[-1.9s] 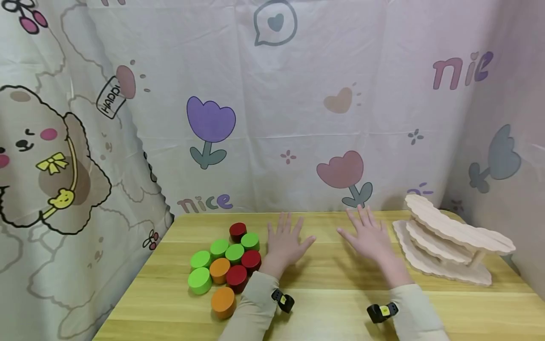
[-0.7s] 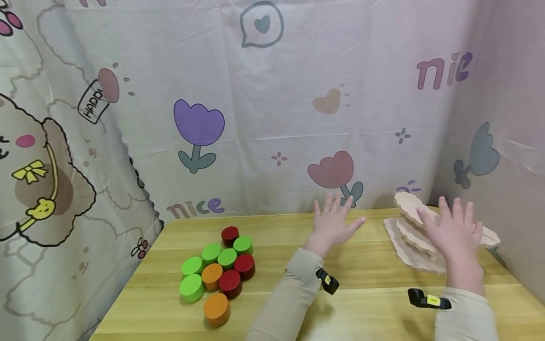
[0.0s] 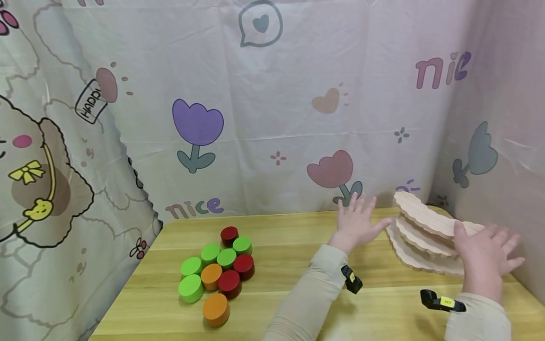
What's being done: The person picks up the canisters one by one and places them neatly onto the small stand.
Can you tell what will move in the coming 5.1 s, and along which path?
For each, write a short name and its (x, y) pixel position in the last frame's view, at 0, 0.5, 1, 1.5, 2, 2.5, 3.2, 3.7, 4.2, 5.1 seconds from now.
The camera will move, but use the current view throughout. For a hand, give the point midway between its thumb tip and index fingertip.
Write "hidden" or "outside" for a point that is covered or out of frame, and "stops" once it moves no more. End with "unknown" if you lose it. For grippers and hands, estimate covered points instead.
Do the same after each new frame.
three-tier wooden stand: (435, 236) (430, 234) (415, 236) (400, 237) (381, 236) (363, 237) (337, 239) (326, 239) (314, 238) (313, 238)
left hand: (382, 208) (383, 210) (382, 211) (367, 209) (348, 210) (328, 212) (302, 218) unknown
right hand: (479, 225) (472, 223) (454, 219) (435, 217) (412, 215) (391, 220) (361, 220) unknown

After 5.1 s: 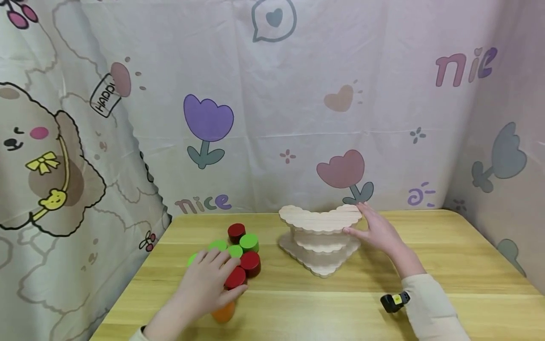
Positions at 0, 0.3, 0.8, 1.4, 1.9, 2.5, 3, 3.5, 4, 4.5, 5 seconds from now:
orange canister: (224, 312) (224, 312) (221, 305) (227, 304) (247, 290) (273, 268) (287, 243) (306, 222) (324, 209) (339, 204) (346, 203)
left hand: (237, 278) (223, 299) (217, 307) (225, 307) (245, 293) (269, 271) (285, 246) (302, 222) (321, 210) (336, 202) (342, 200)

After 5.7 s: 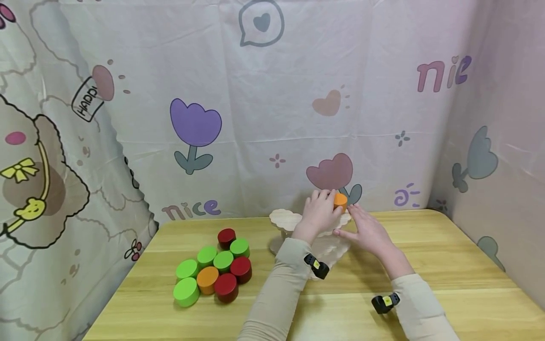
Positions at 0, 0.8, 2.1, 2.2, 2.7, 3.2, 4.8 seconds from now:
red canister: (226, 288) (226, 288) (226, 288) (226, 288) (226, 288) (224, 289) (254, 279)
left hand: (335, 199) (323, 207) (272, 266) (266, 271) (234, 287) (219, 290) (250, 279)

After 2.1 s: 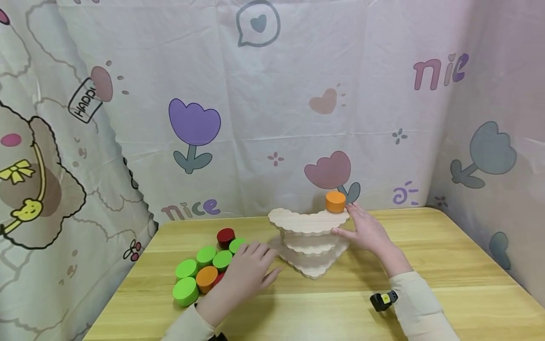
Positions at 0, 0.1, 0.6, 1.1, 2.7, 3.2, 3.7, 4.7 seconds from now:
red canister: (218, 280) (218, 280) (218, 280) (225, 286) (255, 275) (270, 258) (286, 238) (312, 212)
left hand: (272, 264) (266, 269) (234, 286) (219, 289) (250, 277) (265, 261) (281, 241) (307, 214)

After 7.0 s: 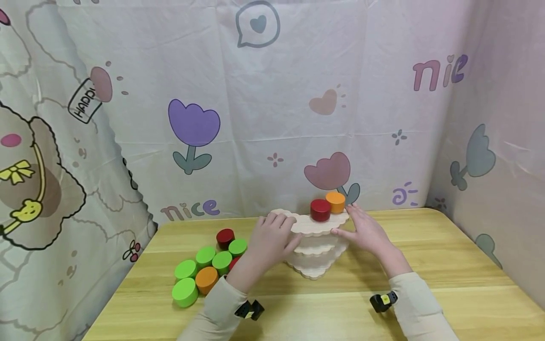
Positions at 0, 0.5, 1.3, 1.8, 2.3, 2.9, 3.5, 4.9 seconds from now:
red canister: (234, 264) (234, 264) (234, 264) (241, 268) (242, 270) (246, 268) (256, 254) (288, 213)
left hand: (292, 231) (276, 254) (242, 267) (235, 271) (236, 272) (241, 271) (251, 256) (283, 216)

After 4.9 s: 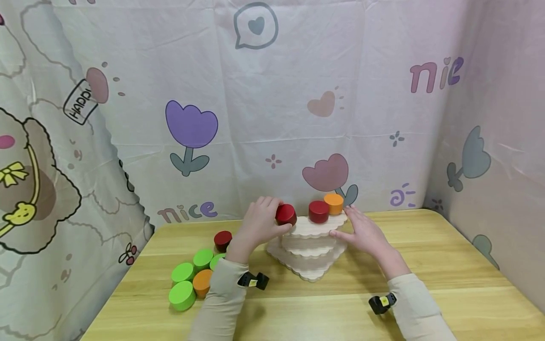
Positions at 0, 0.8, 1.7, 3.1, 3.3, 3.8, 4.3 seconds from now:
red canister: (286, 215) (298, 214) stops
left hand: (282, 217) (294, 215) (296, 212) (253, 255) (242, 263) (208, 278) (191, 288)

